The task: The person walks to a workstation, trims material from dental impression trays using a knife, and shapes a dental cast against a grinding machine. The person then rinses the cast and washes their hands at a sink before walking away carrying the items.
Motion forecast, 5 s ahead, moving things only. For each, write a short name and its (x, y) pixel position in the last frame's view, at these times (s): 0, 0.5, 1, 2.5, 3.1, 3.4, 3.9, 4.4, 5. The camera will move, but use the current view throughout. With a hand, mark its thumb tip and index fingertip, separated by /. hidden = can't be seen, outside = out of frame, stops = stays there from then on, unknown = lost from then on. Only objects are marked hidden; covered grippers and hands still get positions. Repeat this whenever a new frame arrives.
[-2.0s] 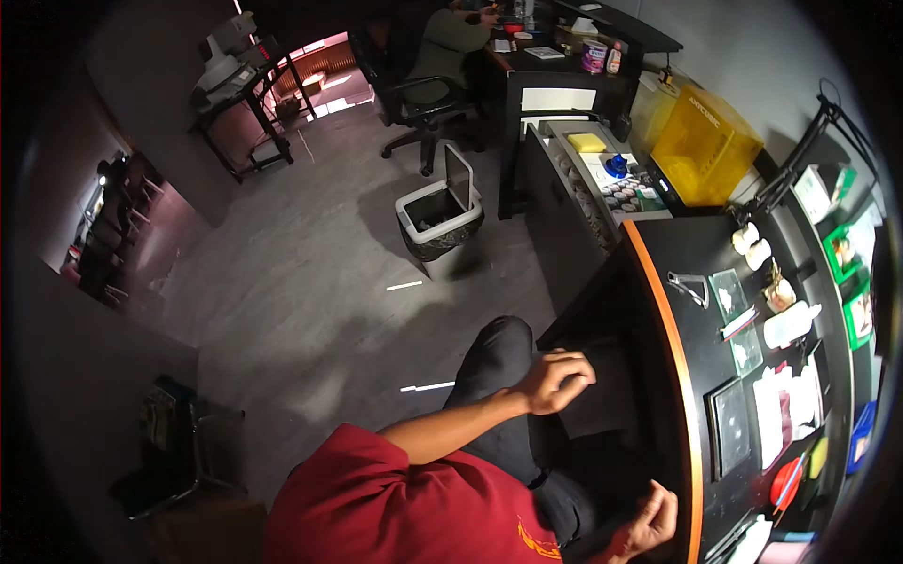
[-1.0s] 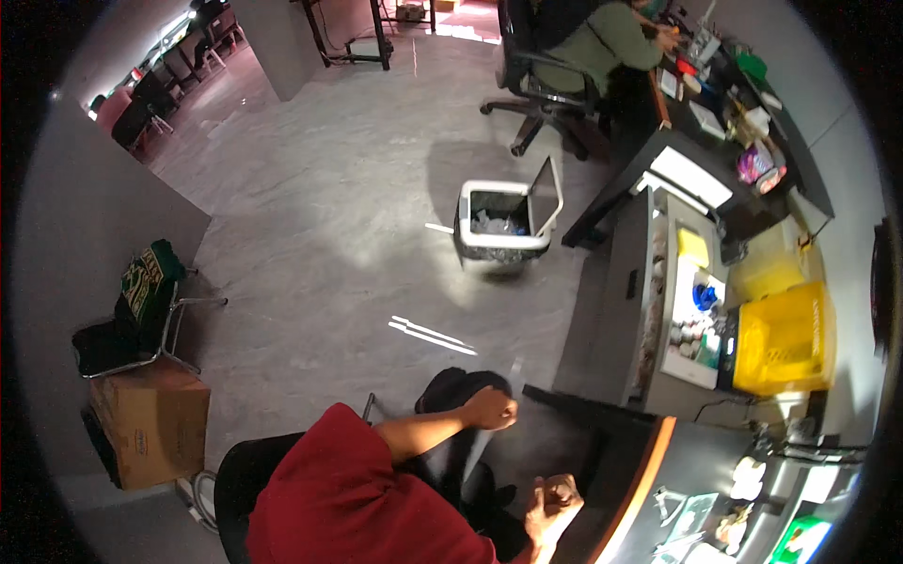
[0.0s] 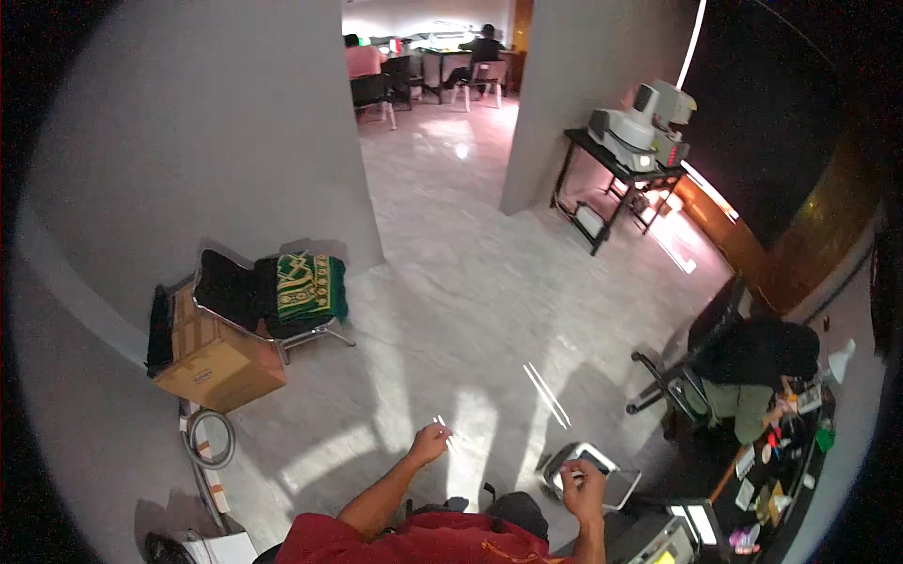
dark gray door: hidden hidden hidden (123, 275) (123, 275) (123, 275) (123, 275) (123, 275) (108, 263)
left hand: (446, 433)/(448, 435) (453, 344)/(456, 353) (435, 245)/(437, 250) (345, 115)/(347, 116) (291, 139)/(298, 144) (267, 153)/(271, 155) (211, 155)/(214, 158) (182, 187)/(184, 189) (156, 199)/(156, 201)
right hand: (566, 468)/(566, 467) (558, 293)/(569, 305) (477, 209)/(490, 215) (365, 107)/(372, 107) (287, 109)/(295, 107) (259, 125)/(262, 127) (221, 142)/(224, 142) (165, 168)/(165, 169) (124, 203)/(115, 197)

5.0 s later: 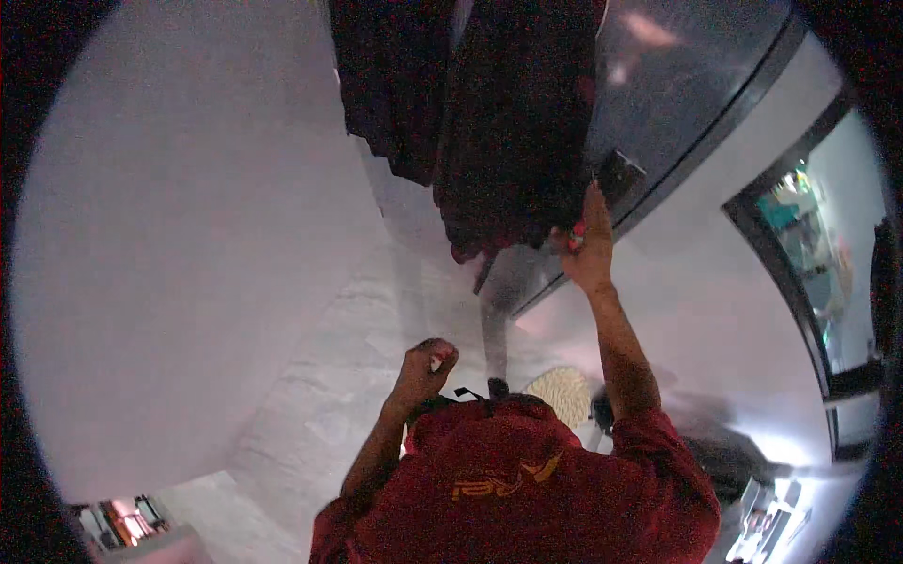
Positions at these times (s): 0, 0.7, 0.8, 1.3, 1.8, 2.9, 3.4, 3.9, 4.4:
dark gray door: (543, 155) (527, 141) (513, 146) (214, 251) (243, 333) hidden hidden hidden (463, 73)
left hand: (454, 355)/(451, 350) (514, 353)/(512, 346) (519, 340)/(512, 328) (462, 366)/(434, 366) (396, 408)/(380, 411) unknown
right hand: (561, 226)/(596, 184) (534, 273)/(536, 245) (521, 308)/(519, 277) (537, 352)/(527, 349) (454, 282)/(447, 283) (447, 124)/(443, 126) (510, 122)/(507, 126) (560, 114)/(557, 117) (590, 97)/(588, 99)

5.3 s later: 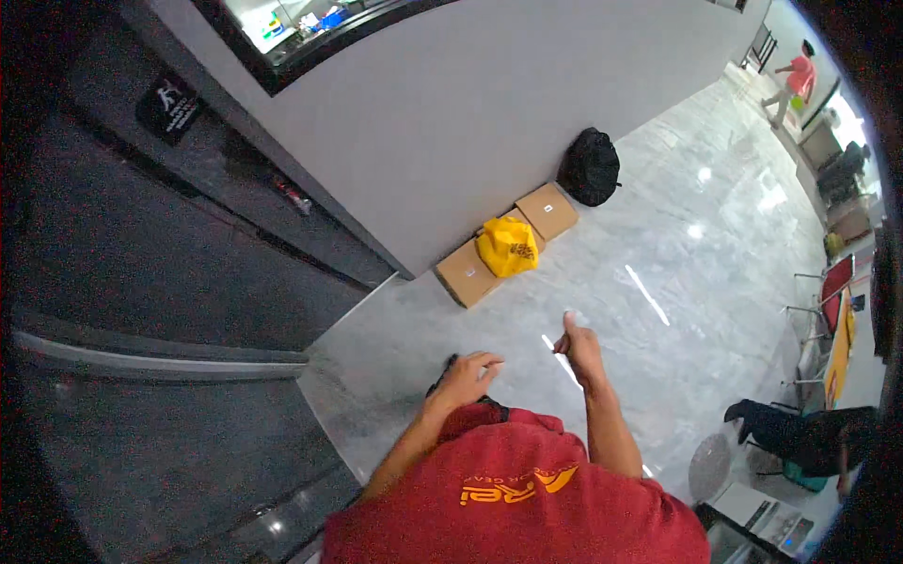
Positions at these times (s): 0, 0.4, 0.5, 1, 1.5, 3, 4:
left hand: (490, 367)/(492, 360) (496, 267)/(497, 273) (534, 223)/(532, 229) (660, 160)/(656, 169) (691, 121)/(689, 130) (745, 79)/(746, 82) (761, 76)/(758, 77)
right hand: (564, 316)/(558, 346) (612, 268)/(605, 279) (640, 247)/(633, 259) (709, 194)/(705, 202) (739, 143)/(736, 150) (765, 89)/(762, 90) (776, 85)/(774, 86)

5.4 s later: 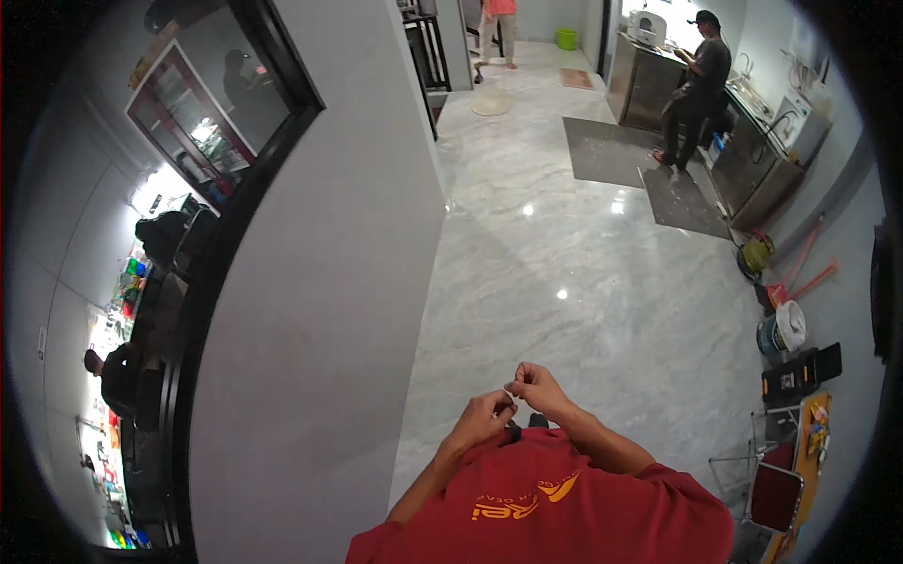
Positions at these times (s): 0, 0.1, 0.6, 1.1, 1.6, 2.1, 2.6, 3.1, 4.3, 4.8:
left hand: (512, 408)/(510, 405) (502, 414)/(501, 412) (433, 428)/(438, 440) (494, 416)/(494, 419) (686, 361)/(683, 367) (723, 288)/(715, 283) (759, 232)/(755, 237) (748, 165)/(747, 173) (737, 109)/(736, 111) (724, 87)/(723, 84)
right hand: (506, 385)/(517, 386) (497, 382)/(506, 387) (455, 411)/(465, 426) (519, 395)/(511, 403) (695, 367)/(693, 382) (740, 303)/(732, 306) (767, 244)/(762, 247) (768, 171)/(764, 173) (754, 116)/(752, 116) (751, 116)/(750, 117)

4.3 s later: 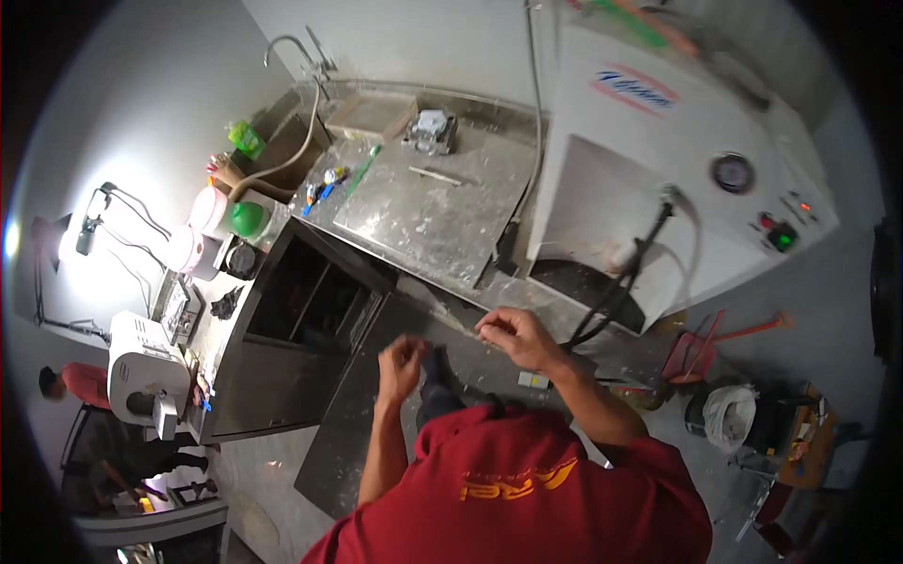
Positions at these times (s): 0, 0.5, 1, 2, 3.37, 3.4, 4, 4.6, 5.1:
blue-handled tray with orange impression and plaster cast: (313, 195) (304, 185) (306, 179) (404, 201) (395, 194) (395, 194) (439, 220) (366, 210) (351, 207)
plaster knife with metal blade: hidden hidden hidden hidden hidden hidden (448, 205) (376, 189) (363, 210)
left hand: (421, 345)/(421, 346) (319, 203)/(310, 194) (333, 192)/(325, 186) (230, 160)/(229, 152) unknown
right hand: (485, 330)/(480, 332) (457, 267)/(455, 270) (408, 217)/(407, 221) (416, 213)/(423, 204) (415, 181)/(422, 166) (406, 179)/(413, 161) (431, 219)/(450, 218) (371, 196)/(372, 201) (364, 215)/(374, 213)

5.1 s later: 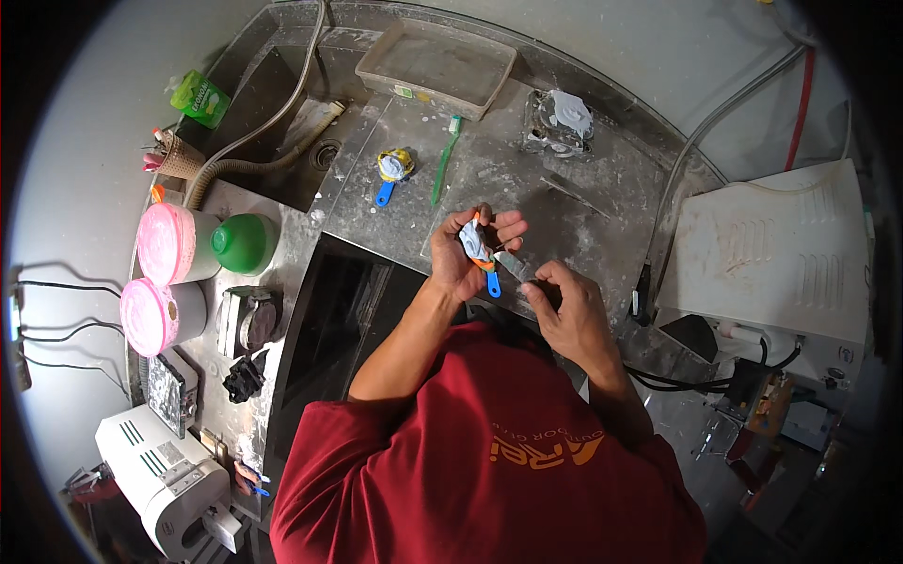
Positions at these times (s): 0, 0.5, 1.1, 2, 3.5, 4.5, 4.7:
blue-handled tray with orange impression and plaster cast: (478, 250) (482, 247) (497, 248) (503, 256) (490, 250) (501, 259) (500, 262)
plaster knife with metal blade: (519, 271) (524, 275) (522, 264) (530, 271) (518, 277) (520, 288) (518, 289)
left hand: (470, 208)/(480, 224) (449, 203)/(492, 228) (476, 230)/(501, 245) (499, 231)/(510, 257) (493, 216)/(489, 238) (513, 223)/(508, 247) (514, 224)/(506, 247)
right hand: (529, 284)/(540, 279) (530, 284)/(537, 278) (537, 279)/(540, 275) (539, 279)/(544, 276) (524, 287)/(535, 291) (523, 296)/(529, 309) (521, 297)/(525, 309)

